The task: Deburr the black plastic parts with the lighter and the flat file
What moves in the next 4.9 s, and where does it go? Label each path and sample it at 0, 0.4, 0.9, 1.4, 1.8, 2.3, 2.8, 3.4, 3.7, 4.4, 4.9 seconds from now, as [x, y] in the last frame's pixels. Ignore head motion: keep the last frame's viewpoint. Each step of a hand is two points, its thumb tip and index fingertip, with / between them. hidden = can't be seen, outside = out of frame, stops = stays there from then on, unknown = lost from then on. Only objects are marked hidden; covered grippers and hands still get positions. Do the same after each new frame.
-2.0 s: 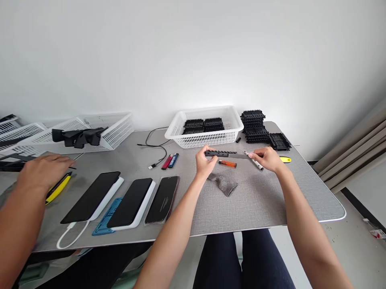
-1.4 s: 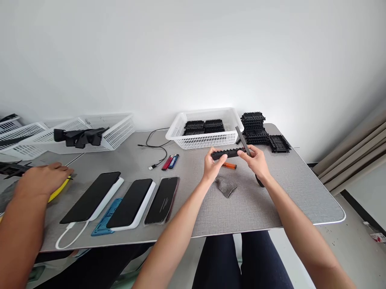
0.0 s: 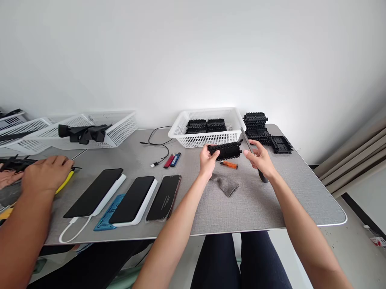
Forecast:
black plastic part: [225, 151] [229, 155] [228, 157] [228, 159] [227, 159] [226, 158] [226, 158] [228, 159] [224, 155] [220, 152] [218, 151]
flat file with yellow and black handle: [254, 156] [250, 156] [253, 159] [250, 162] [250, 161] [253, 160] [255, 160] [255, 158] [257, 153] [252, 162] [251, 168]
left hand: [222, 150]/[215, 147] [228, 156]/[223, 154] [220, 158]/[218, 154] [220, 159]/[213, 155] [219, 159]/[211, 154] [217, 159]/[210, 153] [216, 159]/[210, 153] [222, 160]/[221, 152] [222, 152]/[218, 149] [213, 150]/[210, 150] [210, 148]/[208, 149]
right hand: [244, 151]/[245, 144] [244, 150]/[241, 157] [241, 153]/[251, 161] [239, 156]/[251, 164] [240, 156]/[251, 163] [241, 155]/[252, 162] [242, 154]/[253, 162] [238, 156]/[249, 159] [247, 150]/[250, 152] [245, 156]/[246, 155] [244, 162]/[244, 163]

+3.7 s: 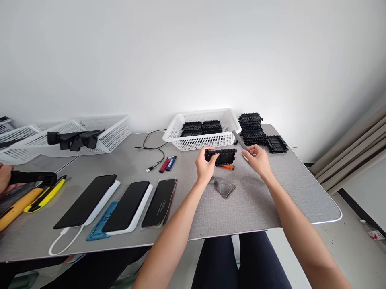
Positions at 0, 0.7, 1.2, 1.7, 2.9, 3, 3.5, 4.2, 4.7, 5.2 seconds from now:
black plastic part: [220, 157] [216, 154] [214, 153] [213, 153] [214, 153] [213, 153] [219, 161] [217, 156] [224, 156] [226, 161]
flat file with yellow and black handle: [250, 154] [246, 163] [245, 169] [245, 172] [246, 176] stops
gray cloth: [224, 187] [224, 187] [224, 187] [224, 187] [224, 187] [224, 178] [235, 165] [233, 164] [238, 151] [237, 156]
left hand: [217, 154]/[214, 151] [209, 152]/[206, 152] [206, 150]/[204, 151] [205, 150]/[203, 151] [205, 150]/[203, 149] [206, 150]/[204, 149] [212, 149]/[210, 148] [209, 149]/[220, 149] [219, 151]/[219, 151] [227, 157]/[224, 152]
right hand: [242, 151]/[246, 153] [241, 157]/[242, 156] [241, 163]/[240, 164] [242, 167]/[242, 168] [221, 180]/[215, 180] [225, 172]/[219, 172] [232, 157]/[231, 157] [233, 155]/[232, 156] [239, 145]/[236, 141] [239, 153]/[233, 143]

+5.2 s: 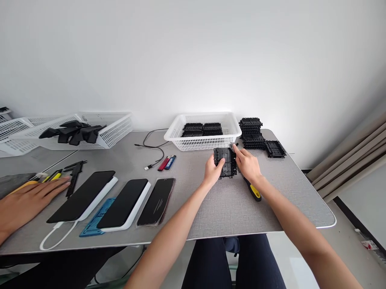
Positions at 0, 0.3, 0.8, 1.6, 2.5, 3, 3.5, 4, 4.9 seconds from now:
black plastic part: [225, 162] [225, 162] [211, 155] [221, 160] [222, 160] [224, 161] [217, 157] [218, 157] [224, 159]
gray cloth: [237, 158] [237, 158] [227, 168] [231, 158] [235, 159] [231, 164] [227, 173] [229, 171] [232, 168]
left hand: [227, 159]/[224, 153] [227, 158]/[223, 154] [210, 151]/[207, 149] [220, 156]/[218, 152] [222, 156]/[219, 151] [223, 159]/[221, 155] [214, 155]/[211, 153] [217, 156]/[214, 152] [223, 159]/[221, 155]
right hand: [238, 156]/[233, 145] [238, 158]/[234, 146] [226, 170]/[223, 161] [233, 162]/[229, 150] [238, 156]/[233, 146] [233, 166]/[228, 155] [229, 171]/[227, 175] [229, 167]/[222, 158] [233, 160]/[227, 151]

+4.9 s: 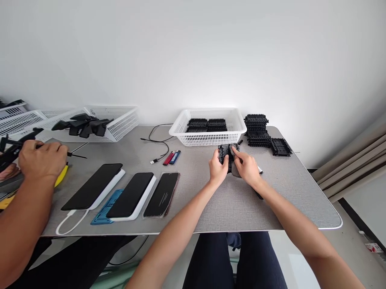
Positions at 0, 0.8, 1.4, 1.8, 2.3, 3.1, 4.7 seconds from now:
black plastic part: [228, 157] [214, 151] [230, 159] [221, 154] [225, 157] [227, 155] [228, 154]
gray cloth: [235, 165] [235, 169] [233, 165] [225, 172] [236, 164] [225, 169] [229, 173]
left hand: [227, 156]/[225, 152] [215, 149]/[211, 146] [225, 152]/[226, 160] [209, 146]/[213, 153] [218, 148]/[221, 152] [216, 149]/[220, 155] [213, 148]/[222, 147]
right hand: [236, 157]/[231, 148] [238, 160]/[229, 159] [236, 160]/[231, 150] [227, 172]/[221, 163] [241, 155]/[233, 148] [227, 172]/[222, 162] [232, 169]/[225, 172]

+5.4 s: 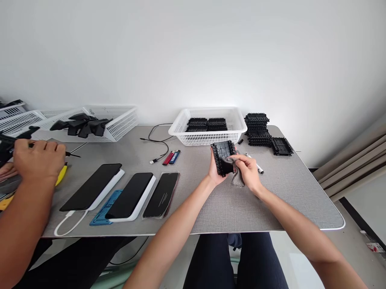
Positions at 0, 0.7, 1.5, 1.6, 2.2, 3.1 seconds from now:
black plastic part: [224, 157] [221, 155] [216, 153] [214, 153] [222, 156] [217, 154]
gray cloth: [236, 173] [229, 177] [225, 179] [227, 181] [237, 163] [235, 164]
left hand: [214, 145]/[235, 149] [208, 143]/[230, 147] [203, 143]/[224, 146] [201, 142]/[220, 145] [225, 149]/[223, 149] [223, 148]/[218, 148]
right hand: [236, 161]/[225, 160] [228, 174]/[220, 164] [225, 178]/[216, 175] [229, 174]/[221, 177] [242, 156]/[235, 147] [236, 164]/[230, 156]

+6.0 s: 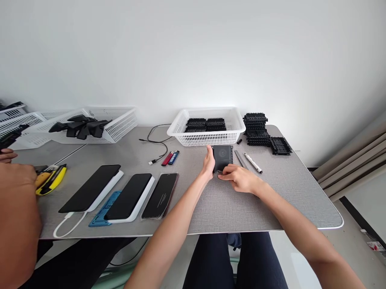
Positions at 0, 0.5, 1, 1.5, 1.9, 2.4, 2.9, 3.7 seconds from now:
black plastic part: [226, 158] [222, 148] [231, 155] [229, 154] [223, 151] [217, 145] [227, 160] [228, 148]
gray cloth: [227, 177] [235, 162] [244, 156] [242, 156] [239, 167] [241, 169] [237, 180] [237, 180]
right hand: [230, 177]/[218, 180] [241, 156]/[235, 150] [250, 148]/[246, 141] [244, 155]/[237, 147] [237, 162]/[229, 161] [240, 162]/[233, 164] [237, 150]/[231, 156] [239, 148]/[240, 147]

